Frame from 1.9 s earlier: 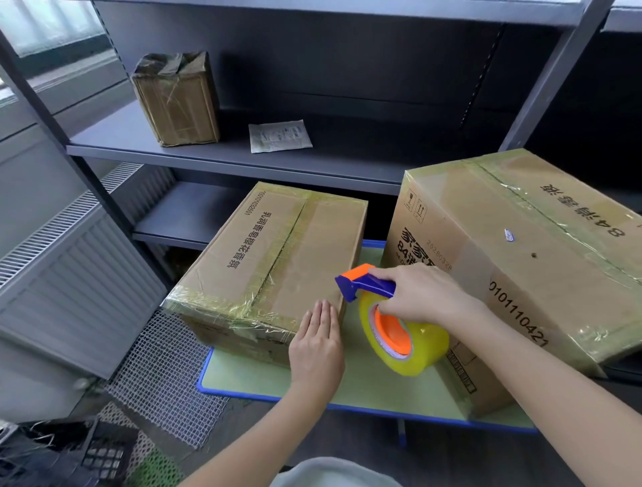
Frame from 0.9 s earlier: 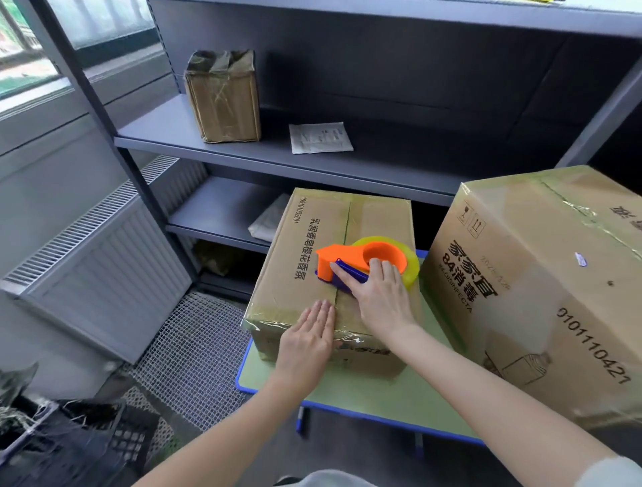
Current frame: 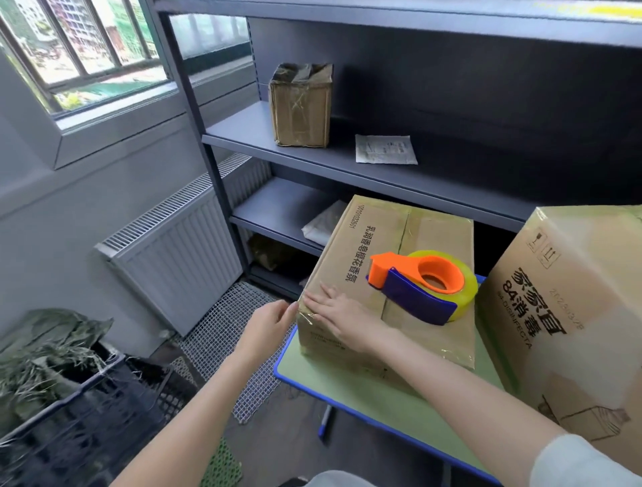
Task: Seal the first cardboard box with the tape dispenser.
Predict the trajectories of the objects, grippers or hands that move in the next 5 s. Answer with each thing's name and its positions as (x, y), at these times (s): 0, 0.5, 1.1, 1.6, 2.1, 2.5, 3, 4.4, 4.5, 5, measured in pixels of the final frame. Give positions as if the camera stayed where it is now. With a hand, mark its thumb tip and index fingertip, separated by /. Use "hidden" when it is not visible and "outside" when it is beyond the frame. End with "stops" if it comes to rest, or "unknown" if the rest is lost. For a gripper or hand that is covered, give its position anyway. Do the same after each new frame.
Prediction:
left hand: (296, 302)/(288, 325) (298, 309)/(286, 316) (315, 311)/(319, 299) (351, 324)/(350, 305) (400, 339)/(399, 320) (462, 359)/(463, 343) (467, 361)/(464, 345) (437, 349)/(448, 332) (407, 325)/(412, 315) (363, 291)/(369, 272)
right hand: (314, 310)/(301, 290) (305, 316)/(294, 293) (343, 328)/(328, 295) (370, 333)/(364, 296) (414, 347)/(403, 312) (482, 354)/(468, 322) (457, 365)/(466, 335) (457, 356)/(459, 336) (439, 334)/(453, 330) (407, 294)/(418, 278)

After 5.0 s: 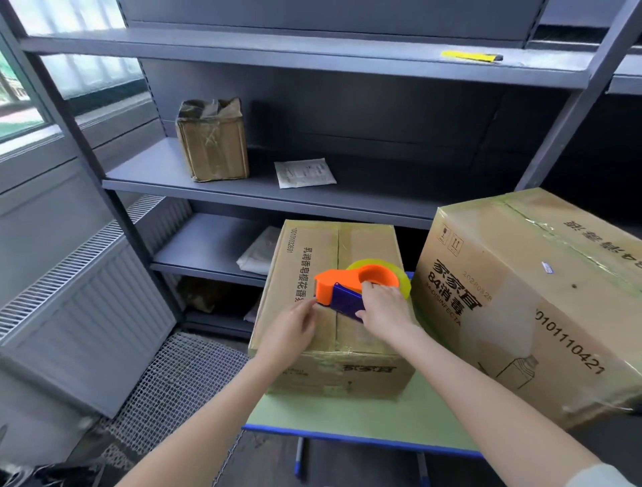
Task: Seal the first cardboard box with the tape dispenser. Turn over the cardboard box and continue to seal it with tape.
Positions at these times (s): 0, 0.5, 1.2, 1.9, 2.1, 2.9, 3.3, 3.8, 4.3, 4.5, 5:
smaller cardboard box with red stripe: (334, 304) (334, 304) (334, 304) (334, 304) (334, 304) (351, 294) (343, 292) (385, 289) (383, 295) (363, 290) (360, 295)
orange and blue tape dispenser with yellow tape roll: (361, 287) (419, 238) (589, 267) (600, 274) stops
left hand: (314, 312)/(315, 293) (379, 266)/(369, 226) (539, 274)/(543, 239) (337, 272)/(337, 256) (281, 308)/(273, 296) (282, 303)/(275, 307) (313, 270)/(307, 276) (396, 284)/(388, 271) (371, 282)/(339, 269) (359, 274)/(336, 257) (407, 314)/(401, 271)
right hand: (353, 305)/(360, 287) (413, 255)/(424, 238) (593, 279)/(612, 262) (372, 274)/(371, 266) (318, 310)/(327, 286) (305, 348)/(313, 293) (328, 334)/(340, 280) (415, 263)/(427, 244) (421, 278)/(439, 261) (410, 286)/(423, 273) (410, 270)/(416, 275)

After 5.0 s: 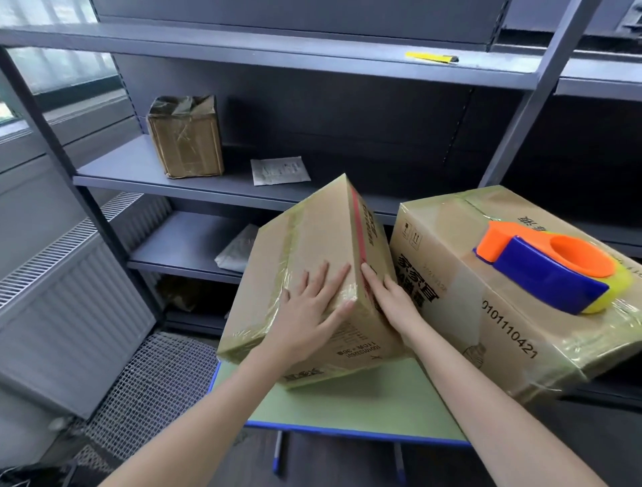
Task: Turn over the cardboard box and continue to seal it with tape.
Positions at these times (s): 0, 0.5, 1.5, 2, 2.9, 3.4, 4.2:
smaller cardboard box with red stripe: (313, 286) (303, 298) (295, 302) (294, 309) (288, 304) (286, 323) (293, 327)
left hand: (352, 302)/(350, 262) (352, 332)/(350, 305) (269, 311)/(256, 297) (241, 297)/(237, 308) (249, 262)/(218, 248) (230, 306)/(189, 297) (349, 262)/(353, 256)
right hand: (361, 262)/(375, 268) (368, 297)/(364, 287) (344, 298)/(357, 282) (299, 293)/(318, 272) (248, 350)/(269, 290) (283, 375)/(279, 309) (386, 261)/(380, 247)

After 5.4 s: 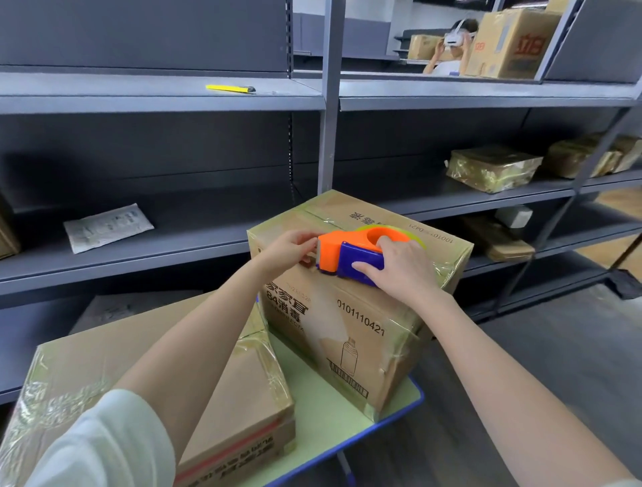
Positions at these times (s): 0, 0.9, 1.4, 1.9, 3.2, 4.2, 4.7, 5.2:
smaller cardboard box with red stripe: (150, 397) (150, 397) (150, 397) (150, 397) (150, 397) (150, 397) (153, 406) (138, 415)
orange and blue tape dispenser with yellow tape roll: (366, 252) (212, 298) (139, 359) (147, 354) (161, 345) (159, 357) (149, 364) (135, 372)
left hand: (316, 241)/(327, 238) (127, 310)/(133, 317) (26, 400)/(27, 406) (40, 380)/(43, 386) outside (24, 436)/(36, 434) (21, 412)/(18, 446) outside/(4, 441)
right hand: (351, 257)/(375, 245) (180, 288)/(215, 294) (76, 355)/(107, 344) (120, 376)/(108, 324) (126, 352)/(110, 329) (115, 364)/(92, 332) (90, 361)/(29, 354) (39, 388)/(17, 363)

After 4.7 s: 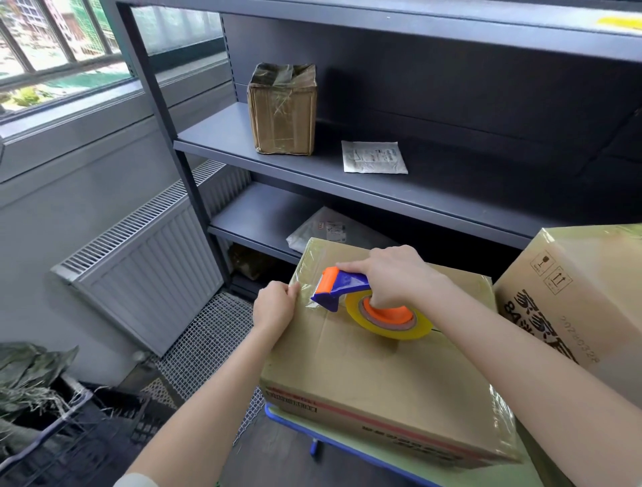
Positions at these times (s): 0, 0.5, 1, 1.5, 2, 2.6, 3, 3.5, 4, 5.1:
smaller cardboard box with red stripe: (389, 353) (378, 354) (380, 358) (378, 358) (382, 359) (358, 349) (360, 352) (369, 351) (341, 348) (348, 346)
orange and blue tape dispenser with yellow tape roll: (374, 301) (366, 301) (403, 312) (455, 326) (451, 326) (423, 321) (513, 340) (507, 347) (469, 346) (540, 387)
left hand: (294, 282)/(288, 305) (285, 269)/(282, 296) (284, 270)/(278, 294) (305, 287)/(289, 263) (359, 320)/(347, 281) (337, 314)/(326, 275) (346, 320)/(327, 275) (438, 359)/(402, 294) (398, 354)/(376, 292) (447, 378)/(438, 314)
right hand: (360, 283)/(326, 251) (331, 285)/(319, 255) (389, 298)/(352, 265) (428, 311)/(396, 277) (422, 314)/(391, 279) (407, 308)/(372, 268) (490, 324)/(444, 285) (478, 330)/(443, 289) (449, 330)/(414, 288) (516, 374)/(478, 327)

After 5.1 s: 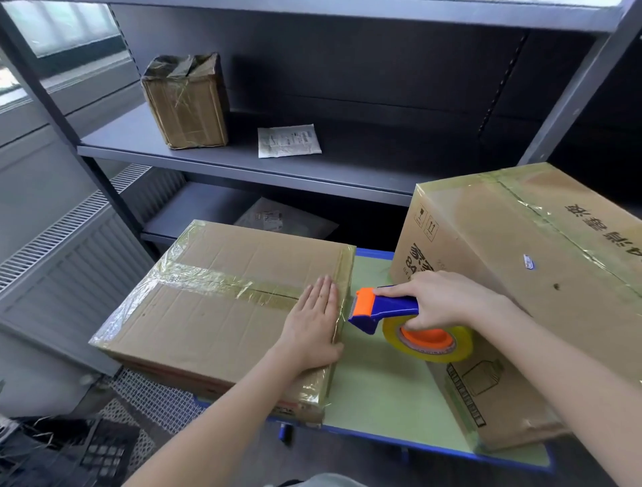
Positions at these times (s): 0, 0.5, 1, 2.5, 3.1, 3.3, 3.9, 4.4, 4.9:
smaller cardboard box with red stripe: (233, 316) (217, 306) (217, 306) (235, 316) (235, 316) (235, 316) (233, 317) (235, 314) (260, 329)
orange and blue tape dispenser with yellow tape roll: (413, 322) (384, 332) (384, 335) (384, 292) (254, 258) (240, 271) (233, 278) stops
left hand: (347, 333)/(335, 276) (308, 328)/(314, 275) (310, 332)/(320, 283) (361, 299)/(351, 267) (219, 288)/(223, 253) (191, 287)/(199, 252) (211, 277)/(196, 266) (209, 280)/(188, 266) (206, 284)/(192, 275)
right hand: (394, 316)/(363, 281) (380, 328)/(349, 288) (377, 327)/(343, 302) (378, 279)/(388, 226) (290, 273)/(289, 242) (288, 284)/(262, 252) (267, 351)/(301, 286) (253, 369)/(289, 296) (246, 349)/(284, 309)

